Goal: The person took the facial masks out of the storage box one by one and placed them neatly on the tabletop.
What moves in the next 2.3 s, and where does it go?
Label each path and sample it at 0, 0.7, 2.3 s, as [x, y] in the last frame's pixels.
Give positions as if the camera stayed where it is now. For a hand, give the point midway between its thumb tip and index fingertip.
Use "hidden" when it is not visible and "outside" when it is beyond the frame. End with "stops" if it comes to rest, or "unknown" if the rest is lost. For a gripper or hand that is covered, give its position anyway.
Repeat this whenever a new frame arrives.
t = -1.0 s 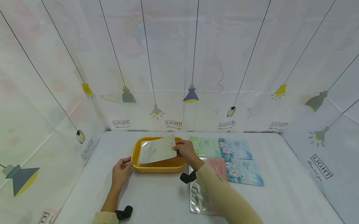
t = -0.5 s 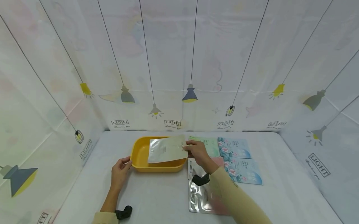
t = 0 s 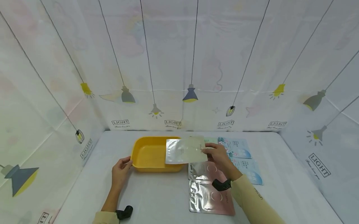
cream and silver facial mask packet: [186, 151] [216, 162] hidden
right hand: [207, 146] [237, 159] unknown

